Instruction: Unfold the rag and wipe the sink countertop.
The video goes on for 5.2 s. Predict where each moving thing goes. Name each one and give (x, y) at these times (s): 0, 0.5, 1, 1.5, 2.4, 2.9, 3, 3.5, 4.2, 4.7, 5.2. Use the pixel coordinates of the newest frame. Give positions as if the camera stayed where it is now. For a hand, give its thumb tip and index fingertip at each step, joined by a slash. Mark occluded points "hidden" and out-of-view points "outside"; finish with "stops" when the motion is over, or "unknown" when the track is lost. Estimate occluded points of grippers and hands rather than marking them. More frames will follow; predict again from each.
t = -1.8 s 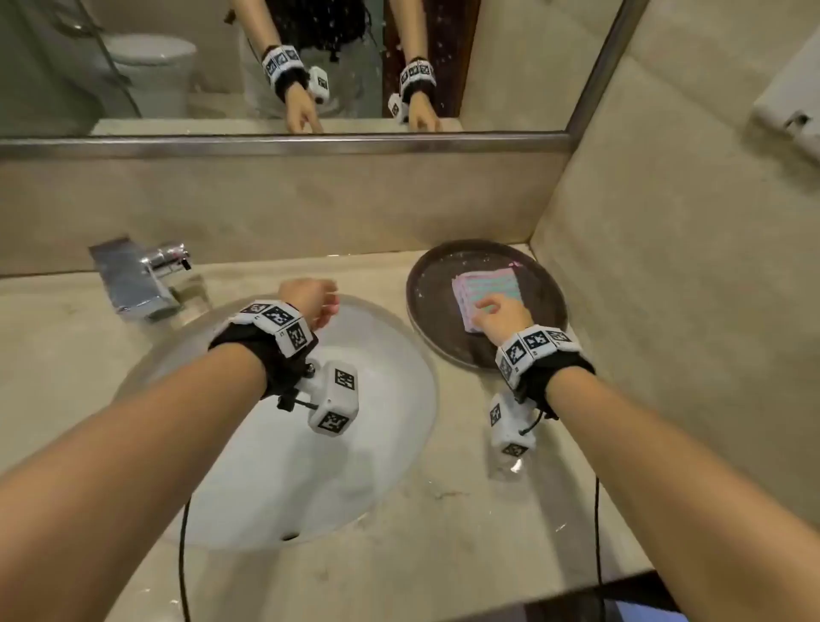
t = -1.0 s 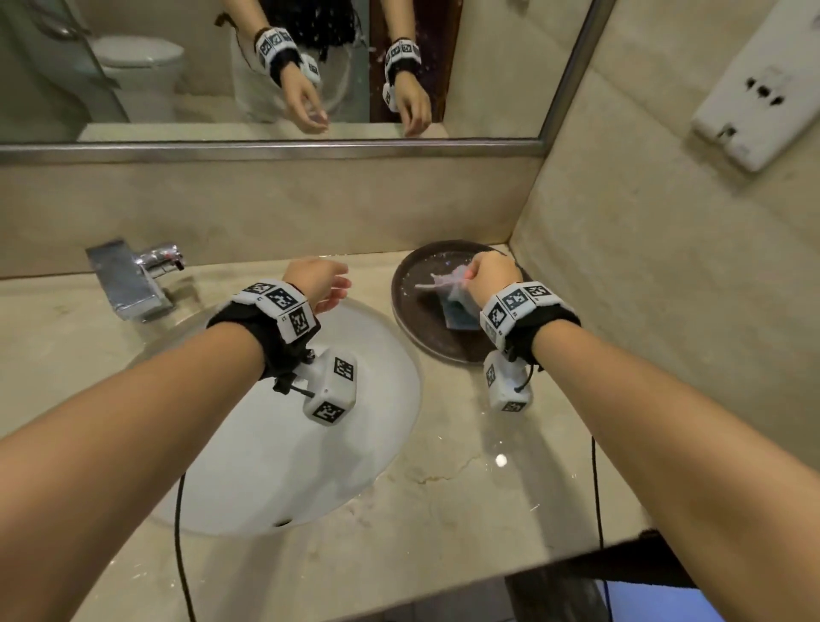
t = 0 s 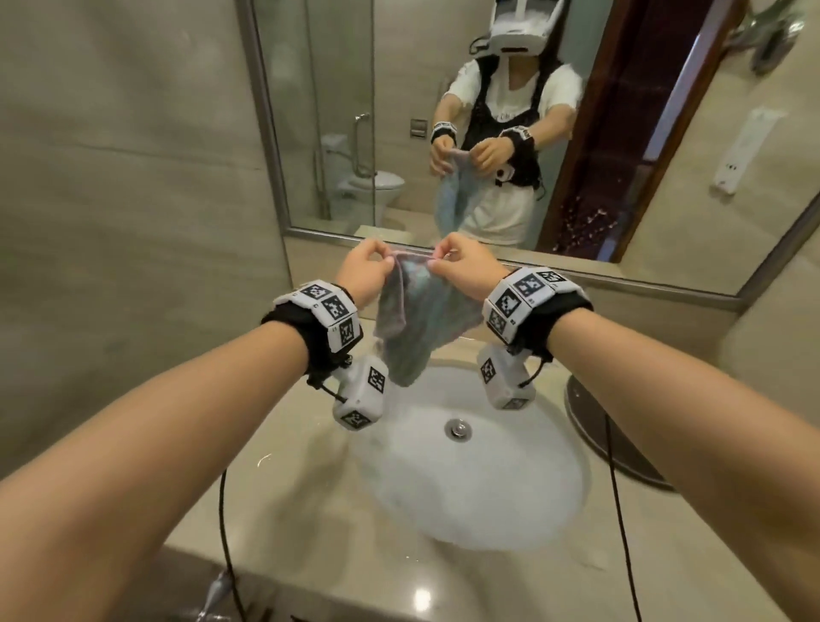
blue and pink striped rag: (418, 312) (309, 313) (302, 363) (307, 388) (331, 336) (329, 339) (328, 342) (308, 375) (257, 428) (239, 444) (224, 464)
left hand: (391, 258)/(392, 262) (282, 266)/(275, 272) (277, 356)/(272, 362) (291, 407)/(289, 373) (323, 350)/(324, 320) (321, 356)/(323, 325) (318, 359)/(321, 328) (293, 394)/(294, 361) (243, 455)/(235, 423) (226, 476)/(217, 442) (211, 492)/(198, 467)
right hand: (425, 263)/(435, 263) (332, 278)/(345, 288) (331, 355)/(337, 363) (319, 409)/(325, 379) (339, 348)/(361, 328) (338, 355)/(358, 334) (335, 360)/(356, 336) (322, 392)/(335, 362) (279, 435)/(286, 400) (267, 445)/(266, 409) (231, 493)/(265, 422)

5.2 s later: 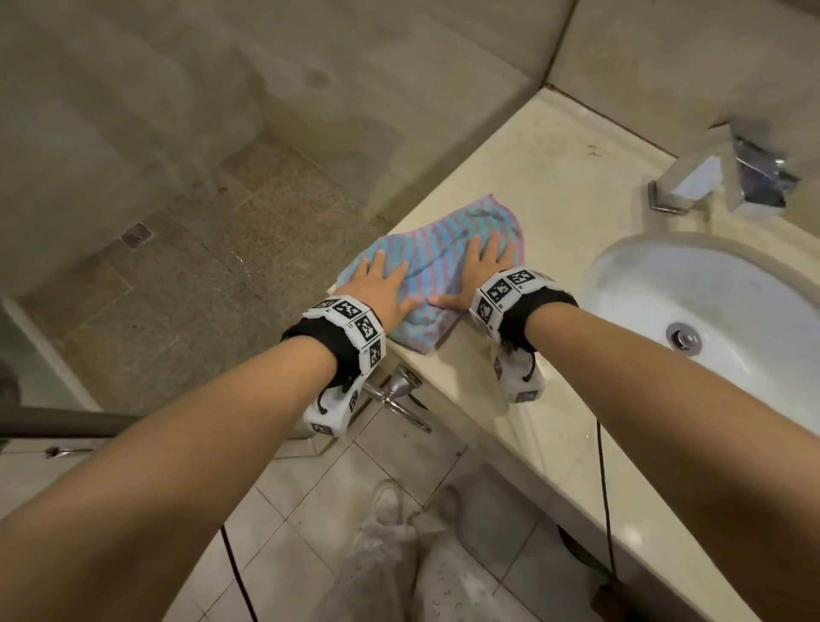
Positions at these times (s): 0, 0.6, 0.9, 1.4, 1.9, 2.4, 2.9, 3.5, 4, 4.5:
blue and pink striped rag: (432, 269) (459, 293) (488, 318) (540, 403) (657, 517) outside outside outside outside outside
left hand: (417, 295)/(403, 260) (441, 333)/(460, 274) (467, 360)/(489, 298) (527, 443)/(548, 373) (635, 553)/(661, 471) outside outside outside outside outside
right hand: (430, 302)/(479, 237) (460, 345)/(492, 268) (486, 373)/(527, 297) (543, 460)/(588, 387) (652, 576)/(705, 505) outside outside outside outside outside

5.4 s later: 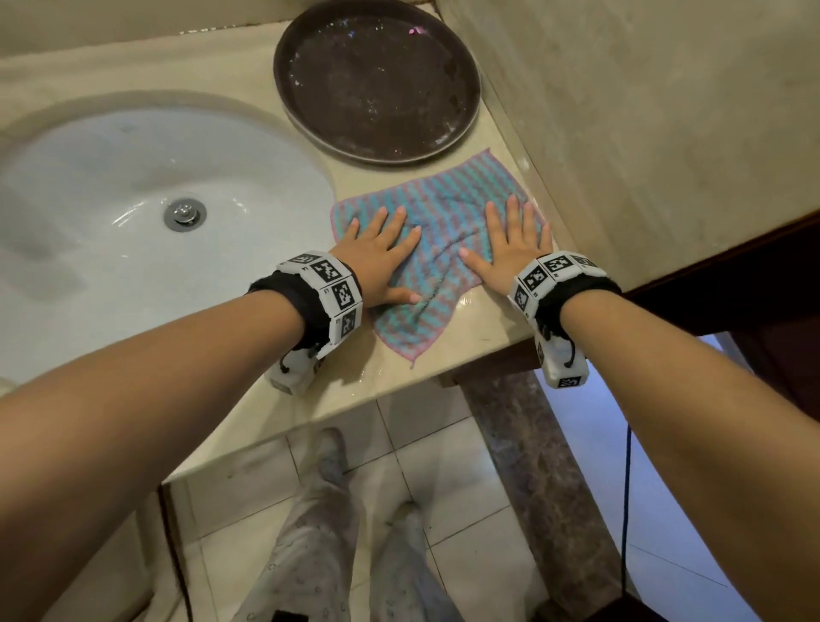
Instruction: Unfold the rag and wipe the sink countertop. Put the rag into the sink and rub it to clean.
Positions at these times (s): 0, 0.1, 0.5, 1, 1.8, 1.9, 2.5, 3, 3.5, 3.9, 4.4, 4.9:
blue and pink striped rag: (438, 244) (441, 255) (436, 294) (377, 307) (170, 108) (146, 38) (171, 59) (149, 68) (65, 81) (141, 59) (224, 45) (237, 53)
round dark brown tray: (377, 82) (377, 82) (377, 82) (377, 82) (377, 82) (377, 82) (377, 82) (377, 82) (377, 82) (377, 82) (384, 94) (400, 133)
left hand: (419, 299)/(417, 226) (422, 312)/(418, 239) (419, 357)/(414, 285) (340, 331)/(345, 302) (125, 138)/(111, 86) (103, 61)/(72, 15) (166, 100)/(153, 62) (143, 96)/(131, 63) (83, 105)/(44, 76) (176, 73)/(143, 56) (268, 74)/(264, 50) (270, 77)/(271, 53)
right hand: (459, 252)/(490, 205) (462, 265)/(491, 218) (474, 303)/(491, 257) (411, 298)/(420, 268) (208, 56)/(231, 63) outside (215, 72)/(228, 50) (189, 84)/(197, 50) (130, 115)/(114, 63) (210, 47)/(224, 52) (456, 110)/(488, 104) (478, 167)/(500, 158)

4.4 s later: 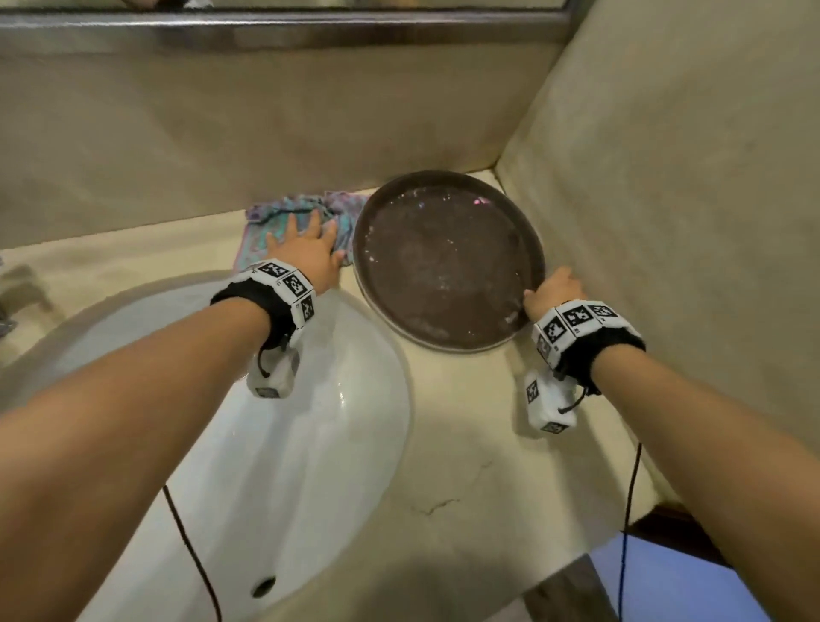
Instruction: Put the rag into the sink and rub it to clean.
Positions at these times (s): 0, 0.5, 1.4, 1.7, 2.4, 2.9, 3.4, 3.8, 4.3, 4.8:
blue and pink striped rag: (300, 221) (311, 226) (353, 233) (359, 223) (464, 198) (371, 236) (391, 242) (385, 241) (330, 274) (230, 291)
round dark brown tray: (448, 260) (460, 293) (485, 346) (485, 346) (485, 346) (485, 346) (485, 346) (483, 347) (459, 292) (448, 266)
left hand: (342, 249)/(335, 219) (343, 250)/(341, 221) (308, 251)/(303, 238) (296, 246)/(287, 242) (382, 232)/(377, 225) (296, 254)/(301, 241) (379, 280)/(391, 249) (377, 287)/(381, 262) (311, 293)/(309, 263) (218, 295)/(213, 261)
right hand: (527, 292)/(555, 283) (546, 345)/(563, 329) (365, 261)/(365, 228) (325, 270)/(321, 235) (469, 231)/(453, 202) (371, 270)/(346, 256) (485, 322)/(500, 320) (492, 463)/(515, 403) (475, 393)/(495, 347) (404, 325)/(428, 284)

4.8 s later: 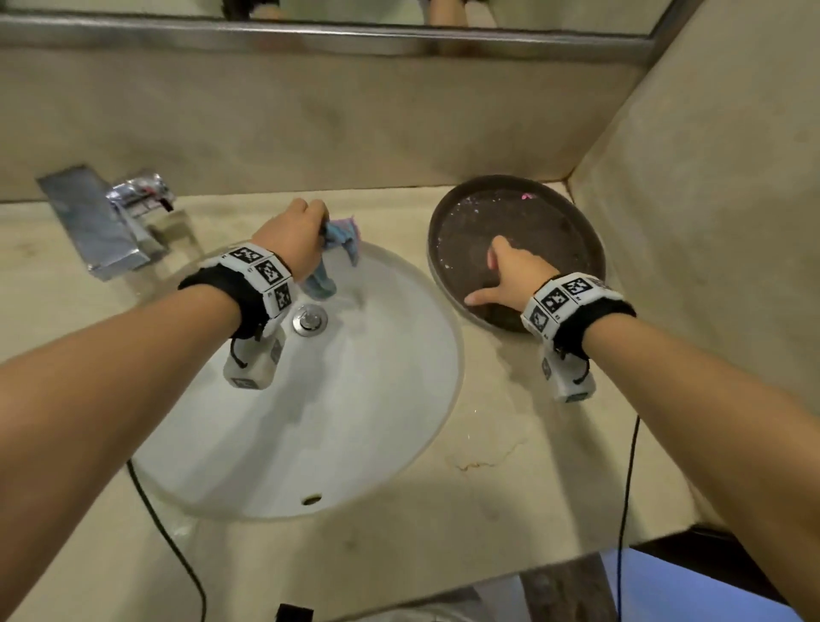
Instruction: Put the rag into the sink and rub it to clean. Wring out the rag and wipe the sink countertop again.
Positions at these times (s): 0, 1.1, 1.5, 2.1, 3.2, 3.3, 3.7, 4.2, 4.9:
blue and pink striped rag: (331, 249) (215, 316) (207, 276) (242, 269) (267, 284) (264, 283) (250, 275) (168, 355) (61, 452)
left hand: (322, 249)/(322, 223) (160, 313)/(166, 312) (238, 295)/(216, 253) (259, 280)/(253, 265) (257, 287)/(269, 280) (254, 298)/(267, 296) (262, 302)/(240, 255) (157, 301)/(155, 325) (14, 438)/outside
right hand: (467, 301)/(493, 270) (231, 304)/(217, 305) (216, 273)/(210, 255) (286, 302)/(196, 215) (273, 286)/(278, 284) (273, 294)/(278, 293) (253, 304)/(248, 260) (211, 295)/(225, 276) (58, 387)/(87, 375)

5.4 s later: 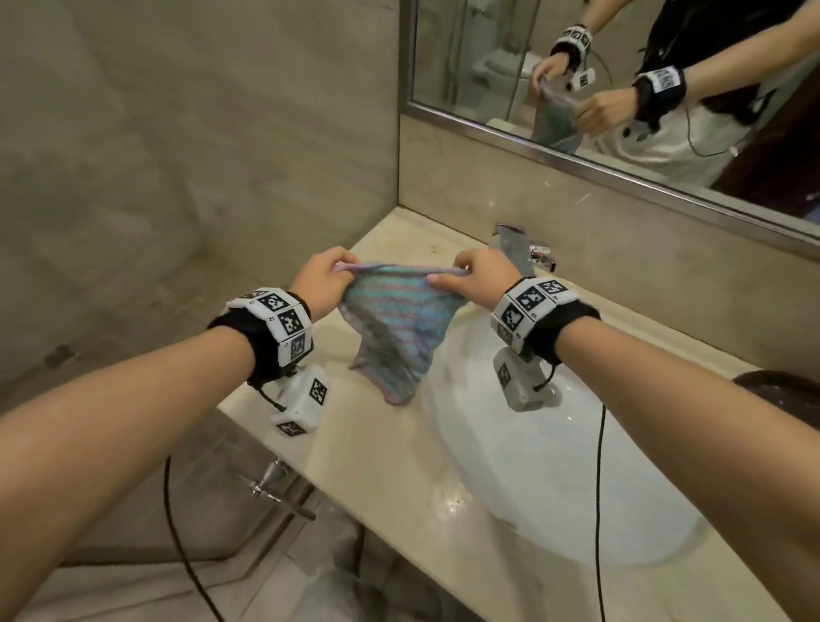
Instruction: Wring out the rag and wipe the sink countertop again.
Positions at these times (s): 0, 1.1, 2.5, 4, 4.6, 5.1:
blue and pink striped rag: (398, 323) (372, 308) (435, 239) (309, 377) (376, 452) (507, 570)
left hand: (349, 273)/(364, 272) (344, 292)/(334, 252) (409, 248)/(428, 236) (285, 411)/(298, 382) (347, 484)/(367, 447) (486, 599)/(490, 555)
right hand: (428, 275)/(465, 287) (401, 298)/(404, 273) (439, 266)/(443, 246) (337, 407)/(327, 373) (403, 501)/(396, 456) outside/(522, 580)

